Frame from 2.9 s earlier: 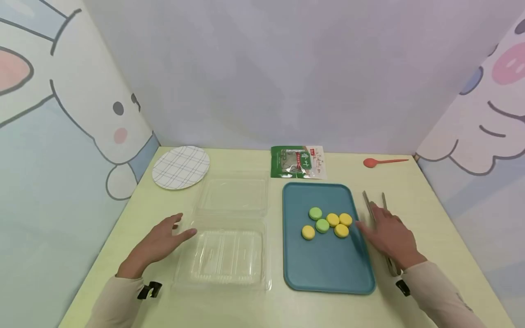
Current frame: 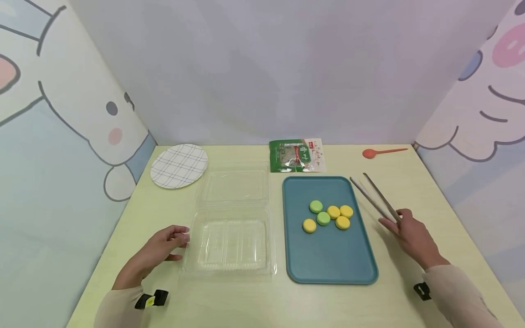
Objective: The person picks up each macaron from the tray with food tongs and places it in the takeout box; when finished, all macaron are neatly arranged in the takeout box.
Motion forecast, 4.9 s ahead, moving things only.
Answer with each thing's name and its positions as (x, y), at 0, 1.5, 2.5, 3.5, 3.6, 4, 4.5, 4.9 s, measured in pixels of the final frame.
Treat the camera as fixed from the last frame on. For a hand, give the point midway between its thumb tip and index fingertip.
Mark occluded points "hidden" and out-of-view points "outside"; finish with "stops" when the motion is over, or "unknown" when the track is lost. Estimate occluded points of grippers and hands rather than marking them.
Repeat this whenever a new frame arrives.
metal food tongs: (382, 204) (384, 222) (376, 213) (357, 204) (353, 203) (343, 201) (322, 203) (310, 202)
yellow macaron: (346, 211) (346, 211) (345, 199) (327, 192) (323, 192) (313, 191) (292, 194) (281, 196)
right hand: (395, 220) (408, 233) (394, 226) (376, 220) (373, 219) (363, 215) (345, 217) (333, 215)

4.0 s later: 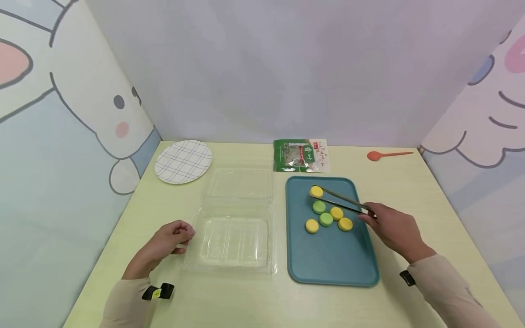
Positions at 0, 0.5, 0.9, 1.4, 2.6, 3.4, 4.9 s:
metal food tongs: (346, 202) (325, 203) (313, 202) (297, 207) (278, 212) (281, 216) (326, 213)
yellow macaron: (317, 191) (296, 194) (284, 195) (267, 204) (255, 219) stops
right hand: (366, 217) (348, 218) (336, 216) (321, 220) (292, 217) (299, 223) (348, 238)

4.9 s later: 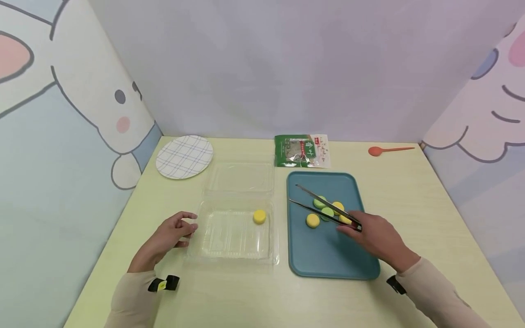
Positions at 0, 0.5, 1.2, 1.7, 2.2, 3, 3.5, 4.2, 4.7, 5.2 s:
metal food tongs: (326, 209) (339, 217) (343, 233) (346, 237) (346, 237) (343, 232) (337, 227) (323, 220) (308, 222) (299, 225)
yellow macaron: (313, 220) (313, 220) (313, 220) (313, 220) (313, 220) (307, 215) (301, 211) (287, 209) (271, 215) (262, 223)
right hand: (348, 233) (359, 241) (366, 257) (369, 262) (370, 262) (367, 255) (361, 250) (345, 240) (331, 239) (324, 237)

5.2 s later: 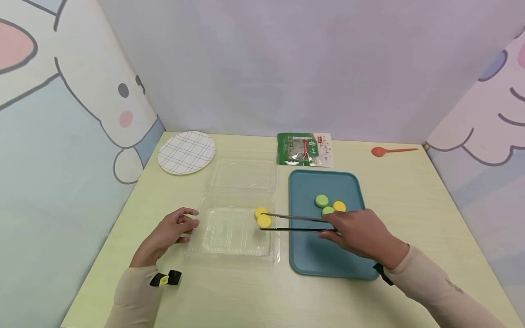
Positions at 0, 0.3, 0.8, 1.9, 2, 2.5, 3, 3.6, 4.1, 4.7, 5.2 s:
metal food tongs: (301, 224) (298, 227) (290, 229) (283, 231) (284, 230) (286, 226) (287, 220) (297, 219) (308, 221) (321, 220) (331, 222)
yellow macaron: (264, 221) (261, 227) (257, 235) (258, 239) stops
right hand: (326, 237) (324, 238) (314, 240) (304, 240) (304, 240) (307, 236) (308, 230) (316, 230) (330, 235) (341, 237) (352, 240)

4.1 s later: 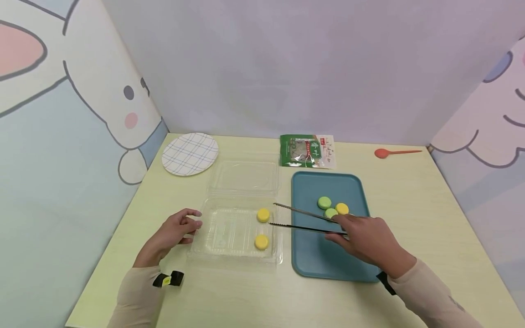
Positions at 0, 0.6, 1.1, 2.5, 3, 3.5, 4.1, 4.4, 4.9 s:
metal food tongs: (310, 222) (323, 222) (334, 224) (375, 238) (382, 242) (380, 242) (382, 242) (382, 240) (375, 236)
right hand: (333, 237) (343, 239) (355, 242) (398, 264) (408, 272) (403, 270) (406, 272) (406, 270) (399, 264)

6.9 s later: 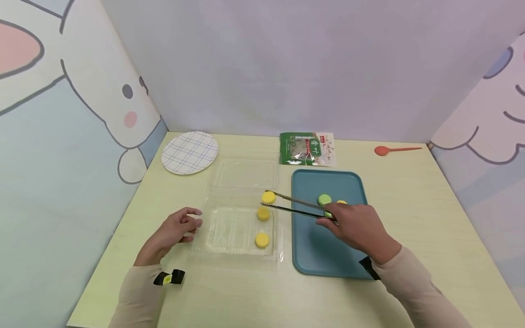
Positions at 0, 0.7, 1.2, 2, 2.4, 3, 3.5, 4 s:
metal food tongs: (299, 208) (284, 212) (275, 214) (272, 213) (270, 213) (276, 215) (290, 213) (301, 212)
yellow macaron: (268, 197) (253, 206) (246, 212) (241, 211) stops
right hand: (327, 225) (309, 225) (295, 226) (287, 224) (290, 226) (299, 229) (311, 229) (324, 230)

